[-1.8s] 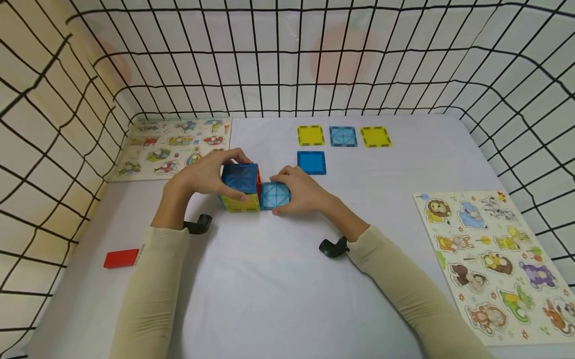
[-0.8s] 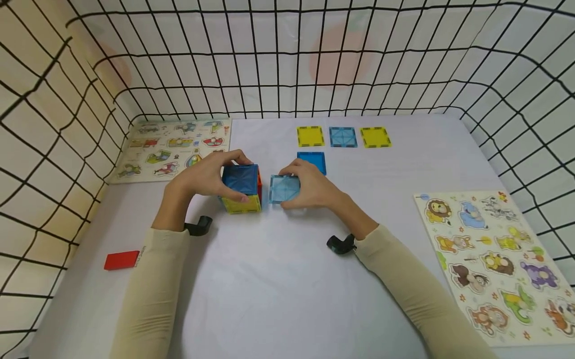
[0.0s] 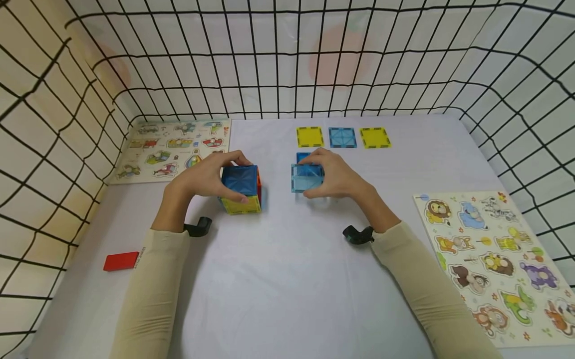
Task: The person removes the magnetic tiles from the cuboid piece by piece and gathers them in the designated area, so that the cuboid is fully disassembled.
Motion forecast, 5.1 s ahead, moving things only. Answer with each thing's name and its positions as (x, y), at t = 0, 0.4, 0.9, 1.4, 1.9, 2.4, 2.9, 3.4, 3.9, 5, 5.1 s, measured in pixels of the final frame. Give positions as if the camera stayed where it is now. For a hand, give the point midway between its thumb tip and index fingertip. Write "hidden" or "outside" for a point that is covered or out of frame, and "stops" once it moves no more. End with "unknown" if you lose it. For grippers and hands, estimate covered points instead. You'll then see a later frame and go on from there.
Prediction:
light blue square magnetic tile: (306, 177) (324, 170) (341, 161) (345, 163) stops
dark blue square magnetic tile: (240, 181) (240, 181) (240, 181) (240, 181) (242, 179) (245, 176) (249, 173) (258, 170) stops
yellow square magnetic tile: (242, 204) (242, 204) (242, 204) (242, 204) (245, 202) (248, 200) (253, 197) (260, 194) stops
right hand: (305, 180) (323, 170) (341, 162) (346, 165) (346, 166) (343, 158) (318, 160) (289, 167) (279, 169) (271, 171) (272, 171)

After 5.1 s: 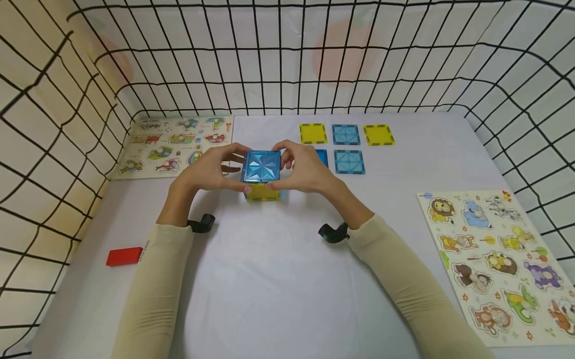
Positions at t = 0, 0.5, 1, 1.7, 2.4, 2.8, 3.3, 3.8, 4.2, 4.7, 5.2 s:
dark blue square magnetic tile: (262, 167) (275, 164) (308, 160) (358, 155) (386, 161) stops
right hand: (274, 168) (286, 164) (317, 161) (368, 157) (394, 161) (396, 164) (396, 164) (386, 157) (346, 159) (305, 169) (288, 177)

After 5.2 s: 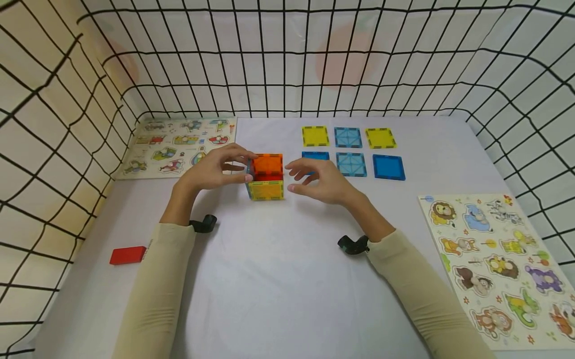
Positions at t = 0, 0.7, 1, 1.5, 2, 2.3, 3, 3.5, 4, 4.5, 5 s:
yellow square magnetic tile: (267, 190) (266, 190) (267, 190) (267, 190) (268, 190) (274, 187) (307, 178) (317, 185) (319, 192) (316, 193) (313, 198)
right hand: (291, 179) (282, 183) (276, 185) (272, 186) (275, 186) (283, 181) (313, 171) (325, 179) (328, 188) (326, 190) (326, 179)

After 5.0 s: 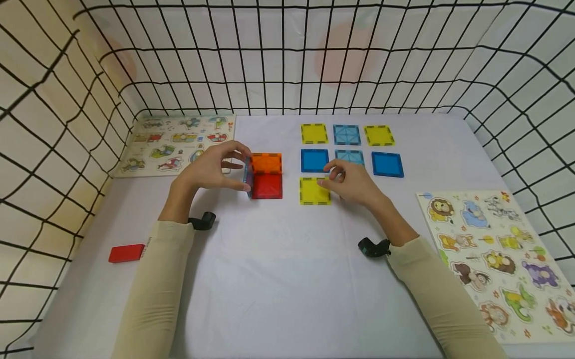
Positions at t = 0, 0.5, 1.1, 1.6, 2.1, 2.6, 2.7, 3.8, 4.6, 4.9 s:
orange square magnetic tile: (267, 164) (267, 166) (268, 169) (268, 169) (270, 167) (271, 168) (271, 167) (288, 154) (346, 168) (356, 180)
left hand: (255, 173) (254, 177) (255, 180) (255, 179) (257, 177) (258, 173) (259, 174) (266, 177) unknown
right hand: (325, 177) (312, 167) (295, 163) (288, 163) (278, 162) (275, 162) (276, 162) (297, 147) (352, 158) (360, 169)

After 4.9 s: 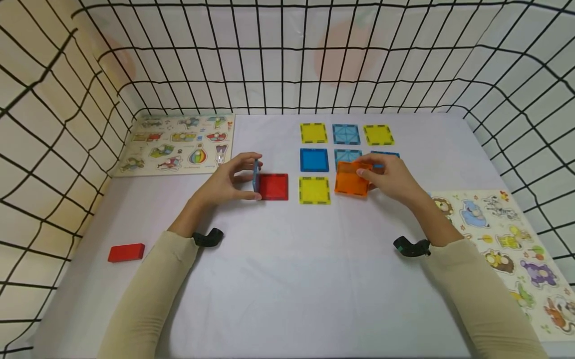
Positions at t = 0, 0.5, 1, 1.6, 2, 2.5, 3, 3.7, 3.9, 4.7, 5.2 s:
orange square magnetic tile: (353, 179) (356, 186) (354, 189) stops
right hand: (359, 168) (356, 182) (355, 191) (355, 184) (347, 175) (317, 172) (294, 176) (277, 184) (275, 186) (272, 190) (275, 186)

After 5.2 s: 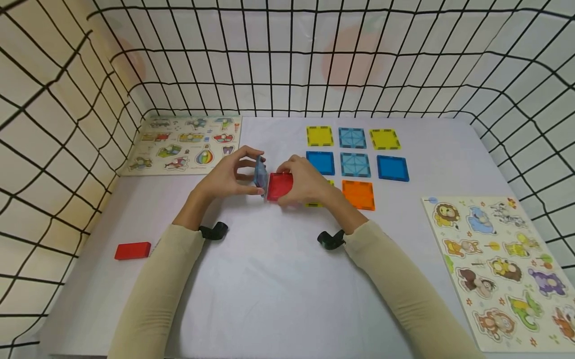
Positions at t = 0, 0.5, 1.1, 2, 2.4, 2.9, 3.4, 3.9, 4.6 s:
red square magnetic tile: (281, 186) (303, 179) (347, 179) (386, 189) (393, 194) stops
light blue square magnetic tile: (261, 177) (261, 177) (262, 178) (263, 178) (263, 180) (264, 179) (272, 175) (299, 198) (321, 233)
left hand: (269, 174) (269, 177) (269, 180) (270, 181) (269, 181) (270, 180) (279, 178) (307, 200) (328, 234)
right hand: (281, 188) (301, 180) (346, 182) (383, 191) (390, 197) (394, 201) stops

